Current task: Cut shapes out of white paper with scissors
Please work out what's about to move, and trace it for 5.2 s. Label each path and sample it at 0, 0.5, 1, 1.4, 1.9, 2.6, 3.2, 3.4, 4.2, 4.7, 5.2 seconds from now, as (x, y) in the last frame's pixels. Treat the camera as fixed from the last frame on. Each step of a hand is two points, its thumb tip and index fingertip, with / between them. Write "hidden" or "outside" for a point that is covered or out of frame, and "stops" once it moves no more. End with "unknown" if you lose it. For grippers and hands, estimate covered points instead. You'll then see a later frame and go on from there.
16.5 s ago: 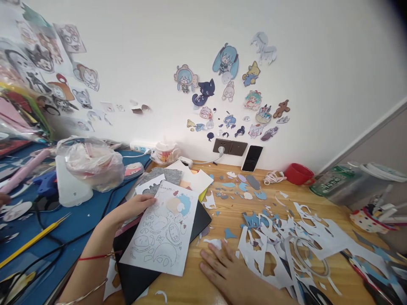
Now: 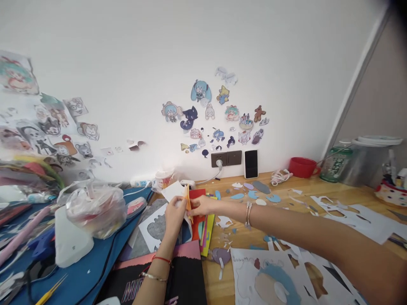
stack of colored paper: (197, 216) (197, 211) (196, 215) (196, 214) (193, 212) (191, 211) (188, 210) (187, 208) (183, 214) (178, 211) (173, 213)
pale yellow sheet with cutouts: hidden hidden hidden hidden hidden hidden hidden hidden hidden (180, 217) (184, 209)
blank white paper sheet: (174, 191) (176, 190) (176, 191) (175, 191) (170, 190) (172, 183) (173, 180) (169, 181) (151, 181) (155, 179) (151, 179)
left hand: (185, 198)/(184, 199) (185, 199)/(186, 193) (190, 196)/(189, 198) (190, 199)/(187, 200) (182, 197)/(178, 199) (184, 198)/(185, 196) (178, 205)/(185, 185) (176, 204)/(183, 196) (164, 207)/(168, 202) (177, 202)/(173, 201) (165, 205)/(170, 208)

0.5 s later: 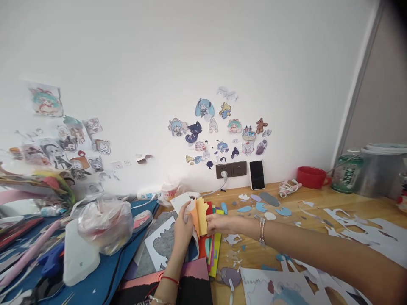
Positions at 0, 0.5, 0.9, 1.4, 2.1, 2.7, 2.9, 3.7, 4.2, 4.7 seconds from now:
stack of colored paper: (203, 225) (202, 229) (203, 228) (200, 225) (197, 224) (194, 224) (193, 222) (189, 227) (184, 225) (179, 227)
pale yellow sheet with cutouts: hidden hidden hidden hidden hidden hidden hidden hidden (186, 231) (190, 222)
blank white paper sheet: (182, 202) (182, 203) (181, 203) (176, 202) (178, 195) (179, 192) (175, 193) (158, 193) (161, 191) (158, 192)
left hand: (191, 212)/(192, 206) (196, 209)/(195, 210) (195, 211)/(193, 212) (188, 210)/(184, 212) (190, 210)/(191, 209) (184, 218)/(191, 197) (182, 217)/(189, 208) (170, 220)/(174, 215) (183, 216)/(180, 214) (172, 219)/(176, 221)

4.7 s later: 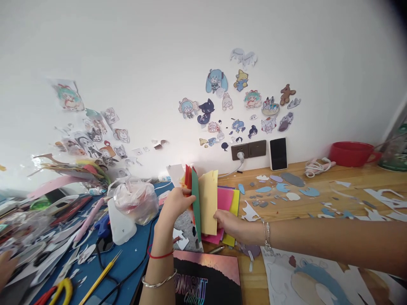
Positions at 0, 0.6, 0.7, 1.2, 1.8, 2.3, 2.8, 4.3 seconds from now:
stack of colored paper: (198, 206) (207, 201) (207, 202) (208, 204) (208, 203) (209, 203) (209, 205) (209, 217)
pale yellow sheet with cutouts: (209, 202) (211, 200) (211, 201) (209, 208) (216, 205) (205, 199) (202, 198) (208, 196)
blank white paper sheet: (176, 175) (177, 175) (177, 176) (180, 174) (180, 176) (187, 172) (183, 173) (185, 176)
left hand: (191, 198)/(196, 201) (198, 195)/(196, 194) (199, 196)/(196, 194) (202, 197)/(199, 195) (198, 196)/(197, 192) (200, 197)/(201, 193) (200, 199)/(197, 194) (207, 208)/(202, 194)
right hand: (215, 218)/(212, 222) (207, 214)/(206, 217) (205, 216)/(204, 218) (208, 213)/(215, 222) (217, 219)/(208, 207) (222, 214)/(203, 206) (218, 199)/(200, 202) (205, 207)/(203, 204)

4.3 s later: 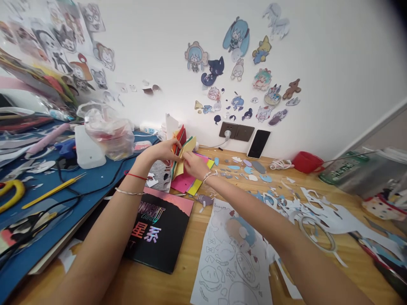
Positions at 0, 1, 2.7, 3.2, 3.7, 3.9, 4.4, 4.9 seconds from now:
cartoon line-drawing template sheet: (233, 254) (233, 254) (233, 254) (233, 254) (233, 254) (233, 254) (233, 254) (248, 263)
stack of colored paper: (182, 161) (176, 147) (188, 176) stops
pale yellow sheet with cutouts: (186, 154) (201, 166) (182, 304) stops
blank white paper sheet: (171, 127) hidden (193, 151) (199, 144) (220, 125) (221, 122) (166, 210) (158, 220)
left hand: (182, 161)/(182, 150) (182, 152)/(179, 147) (191, 158)/(191, 152) (188, 153)/(187, 151) (190, 153)/(189, 148) (185, 132)/(188, 134) (146, 206)/(144, 197) (143, 229)/(139, 223)
right hand: (180, 162)/(179, 159) (214, 176)/(214, 158) unknown

